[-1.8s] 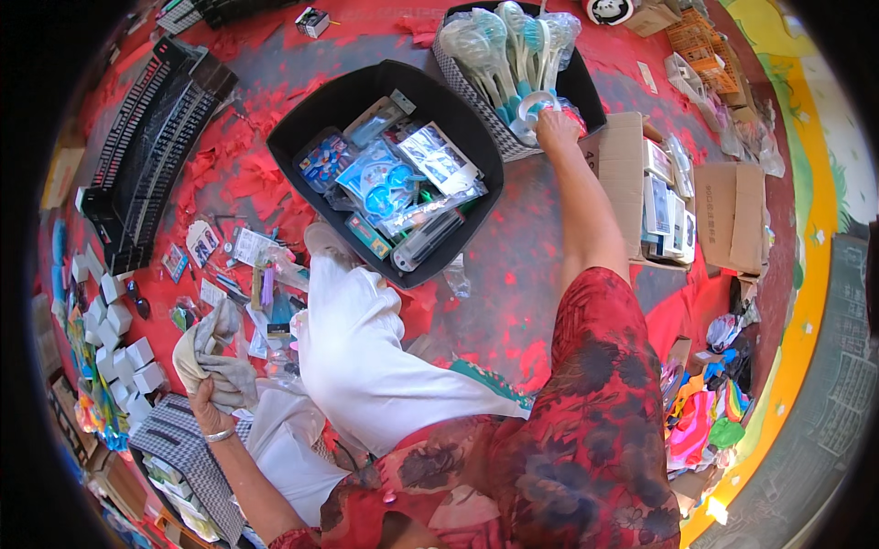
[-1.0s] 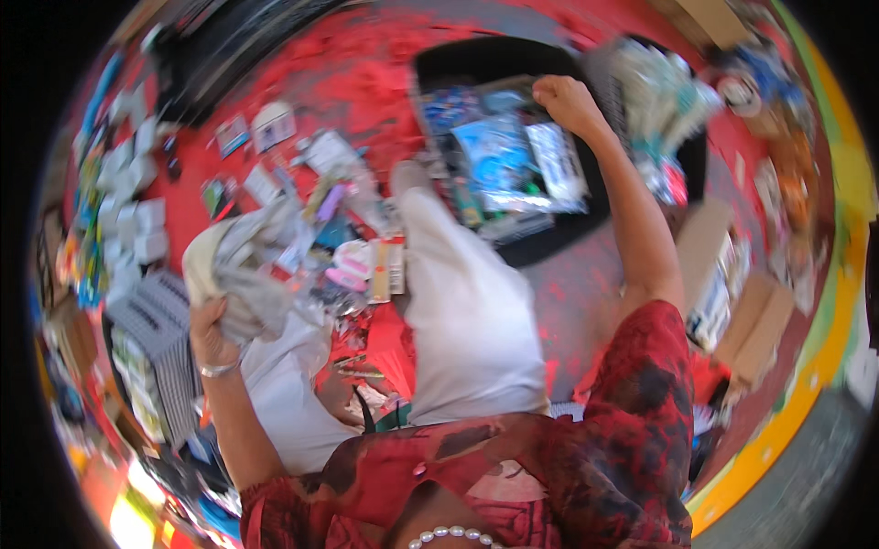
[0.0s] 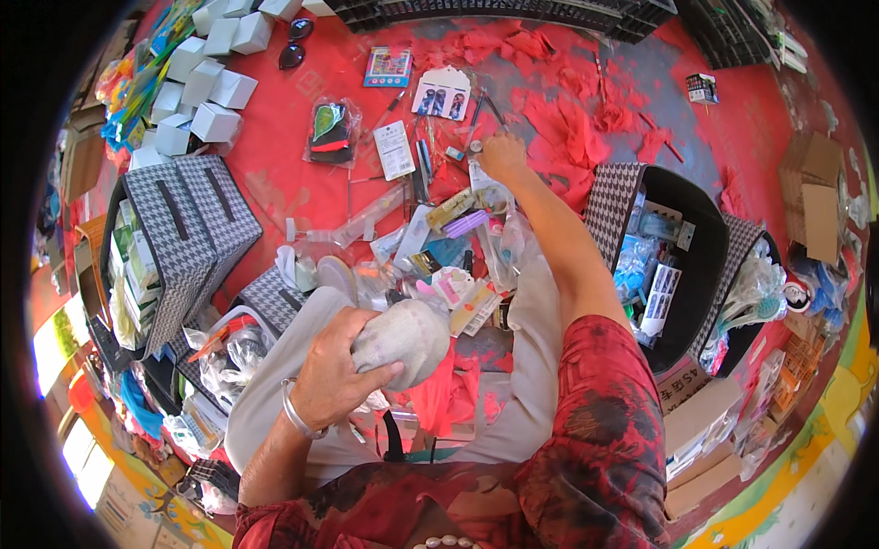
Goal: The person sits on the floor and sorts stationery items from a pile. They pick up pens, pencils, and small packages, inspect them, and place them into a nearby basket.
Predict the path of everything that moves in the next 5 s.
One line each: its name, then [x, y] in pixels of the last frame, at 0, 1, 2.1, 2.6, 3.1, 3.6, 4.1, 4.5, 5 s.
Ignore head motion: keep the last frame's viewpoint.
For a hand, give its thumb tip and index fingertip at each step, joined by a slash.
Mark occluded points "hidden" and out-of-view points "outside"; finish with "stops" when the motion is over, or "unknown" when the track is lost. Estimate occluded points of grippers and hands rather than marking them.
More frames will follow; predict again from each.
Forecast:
beige cloth rag: [405, 343] [421, 327] [429, 344] [442, 377] [459, 393] [454, 393] [457, 394] [455, 393] [452, 389]
olive green plastic tool: [450, 209] [450, 209] [450, 209] [450, 209] [450, 209] [429, 257] [444, 279] [466, 263] [445, 259]
bunch of purple pens: [467, 222] [467, 222] [467, 222] [467, 222] [467, 222] [467, 222] [467, 222] [467, 222] [443, 255]
left hand: [396, 370]/[381, 325] [420, 352]/[408, 310] [428, 365]/[417, 323] [439, 398]/[432, 360] [455, 414]/[451, 378] [453, 414]/[450, 379] [454, 412]/[452, 379] [451, 414]/[447, 380] [448, 413]/[442, 376]
right hand: [486, 148]/[489, 141] [478, 122]/[492, 117] [488, 116]/[495, 121] [494, 130]/[515, 140] [496, 178]/[512, 185] [437, 238]/[445, 229] [444, 232]/[433, 226] [462, 239]/[462, 233] [441, 251]/[447, 242]

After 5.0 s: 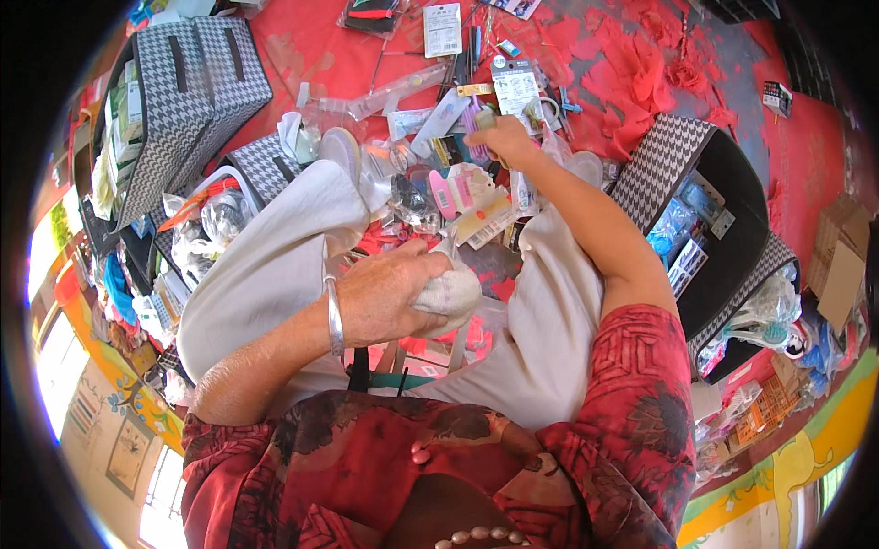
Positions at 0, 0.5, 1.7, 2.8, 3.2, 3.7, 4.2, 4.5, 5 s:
beige cloth rag: [448, 295] [437, 265] [436, 244] [409, 192] [640, 50] [659, 101] [317, 59] [167, 141] [127, 235]
olive green plastic tool: [485, 126] [511, 124] [483, 176] [510, 128] [713, 97] [623, 20] outside [95, 131] [72, 248]
bunch of purple pens: [475, 137] [483, 120] [444, 191] [469, 146] [695, 90] [722, 141] [253, 23] [105, 155] [87, 251]
left hand: [436, 325]/[439, 277] [423, 289]/[432, 245] [406, 255]/[428, 226] [385, 156]/[374, 135] [400, 210]/[406, 190] [428, 305]/[434, 275] [462, 327]/[482, 278] [462, 328]/[476, 277] [478, 326]/[474, 268]
right hand: [468, 145]/[477, 140] [482, 131]/[469, 117] [443, 205]/[427, 194] [443, 176]/[454, 158] [665, 74]/[671, 68] [707, 124]/[715, 123] [324, 1]/outside [140, 113]/[144, 93] [106, 226]/[103, 207]

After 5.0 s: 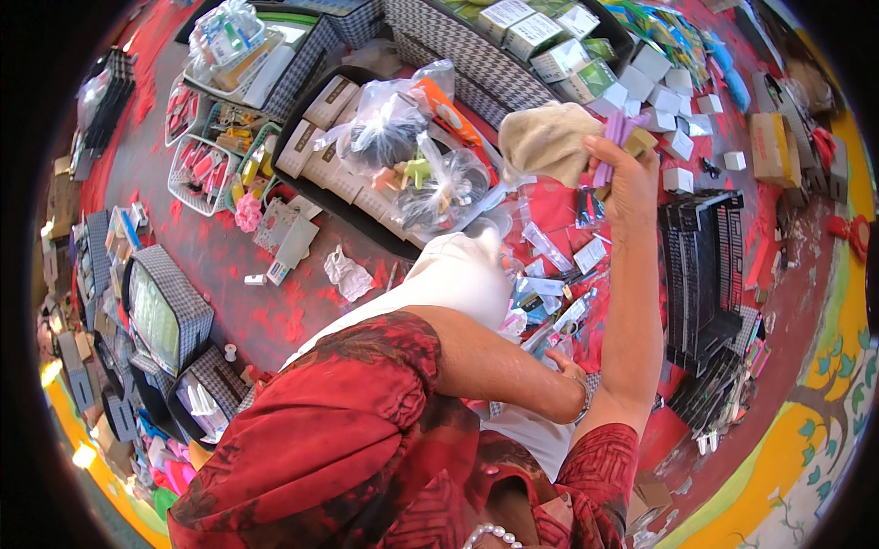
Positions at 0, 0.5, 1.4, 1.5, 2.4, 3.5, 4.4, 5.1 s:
beige cloth rag: [549, 141] [458, 153] [487, 155] stops
olive green plastic tool: [636, 143] [512, 144] [648, 265] [660, 279] [621, 318] [649, 180] [628, 139] [621, 267]
bunch of purple pens: [611, 147] hidden hidden hidden hidden [660, 186] hidden [617, 278]
left hand: [543, 408]/[553, 383] [524, 408]/[536, 387] [680, 289]/[669, 293] [675, 291]/[667, 298] [642, 291]/[640, 291] [674, 126]/[666, 142] [651, 104]/[637, 113] [646, 255]/[637, 257]
right hand: [588, 139]/[597, 131] [488, 157]/[494, 156] [658, 272]/[653, 271] [648, 284]/[645, 273] [646, 333]/[643, 318] [596, 350]/[649, 284] [651, 375]/[646, 324] [546, 282]/[546, 277]

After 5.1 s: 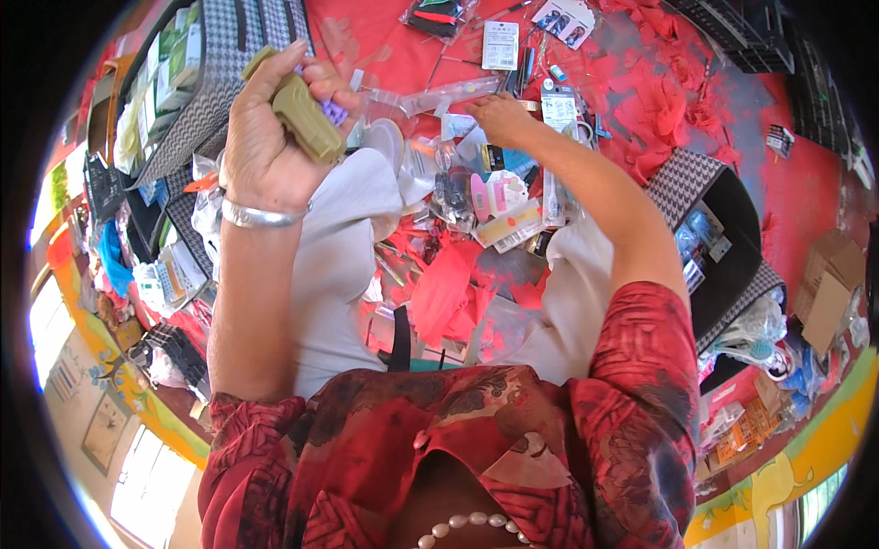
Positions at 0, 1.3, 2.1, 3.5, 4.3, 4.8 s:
olive green plastic tool: [298, 110] [367, 139] [406, 145] [426, 146] [421, 154] [425, 156]
bunch of purple pens: [330, 110] [384, 117] [419, 121] [437, 117] stops
bunch of thin dark brushes and pencils: hidden hidden [606, 78] [555, 89] [542, 108] [583, 113]
left hand: [298, 50]/[301, 66] [381, 82]/[387, 93] [426, 92]/[428, 102] [452, 100]/[448, 108] [447, 109]/[441, 118] [452, 113]/[445, 122]
right hand: [488, 122]/[485, 116] [528, 89]/[528, 89] [602, 72]/[596, 77] [536, 92]/[542, 106] [553, 115]/[559, 112] [577, 124]/[573, 125]

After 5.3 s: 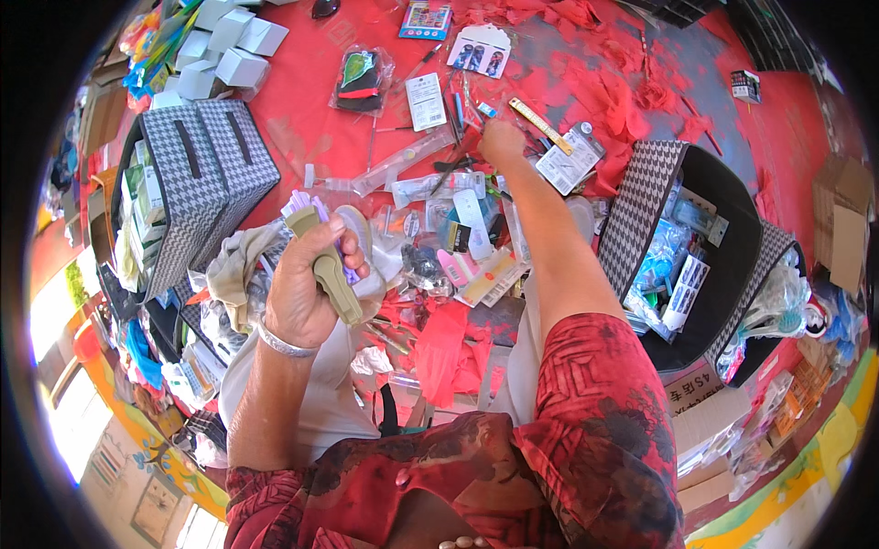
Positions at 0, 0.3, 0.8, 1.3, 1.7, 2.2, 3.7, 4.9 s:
olive green plastic tool: [327, 269] [329, 270] [322, 271] [332, 264] [342, 254] [335, 245] [334, 233] [323, 254]
bunch of purple pens: [321, 231] [318, 229] [316, 225] [331, 227] [346, 222] [331, 210] [338, 206] [314, 204]
bunch of thin dark brushes and pencils: [475, 124] [528, 84] [487, 121] [516, 103] [483, 95] [408, 183] [387, 181] [333, 216]
left hand: [338, 221]/[339, 225] [337, 224]/[341, 228] [330, 223]/[332, 229] [342, 217]/[343, 224] [352, 215]/[357, 210] [341, 208]/[351, 177] [341, 199]/[356, 173] [341, 213]/[360, 200]
right hand: [486, 133]/[491, 135] [516, 100]/[511, 112] [493, 137]/[500, 135] [504, 113]/[503, 125] [475, 110]/[473, 133] [394, 188]/[392, 211] [364, 171]/[370, 204] [343, 158]/[356, 178]

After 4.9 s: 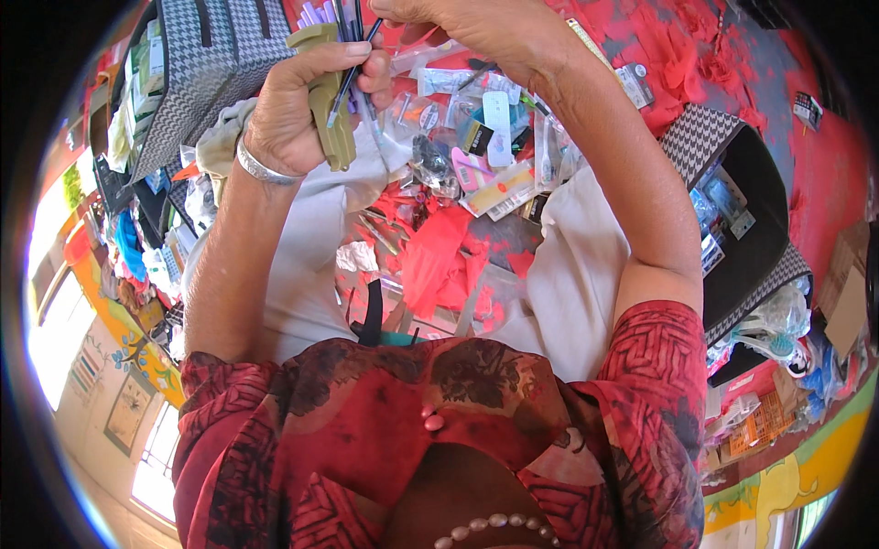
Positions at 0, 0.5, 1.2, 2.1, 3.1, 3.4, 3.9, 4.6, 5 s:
olive green plastic tool: [325, 99] [297, 98] [283, 107] [284, 90] [310, 69] [308, 67] [297, 55] [315, 70] [316, 79]
bunch of purple pens: [330, 41] [297, 16] [274, 43] [280, 25] [308, 5] [306, 5] [293, 2] [311, 8] [316, 14]
bunch of thin dark brushes and pencils: [349, 58] [326, 60] [302, 54] [306, 44] [332, 25] [329, 23] [317, 15] [337, 26] [338, 35]
white card of hair clips: outside outside outside outside [663, 42] stops
thin black pencil: hidden hidden hidden hidden hidden hidden outside [612, 31] [606, 18]
left hand: [359, 53]/[385, 46] [314, 31]/[332, 35] [302, 46]/[332, 38] [309, 37]/[327, 35] [337, 22]/[350, 22] [338, 19]/[352, 21] [326, 12]/[340, 15] [344, 23]/[357, 26] [347, 31]/[358, 33]
right hand: outside/[387, 22] outside [527, 80]/[529, 80] [479, 4]/[486, 0] [681, 58]/[680, 63] outside/[582, 0] outside [611, 7]/[611, 9] outside

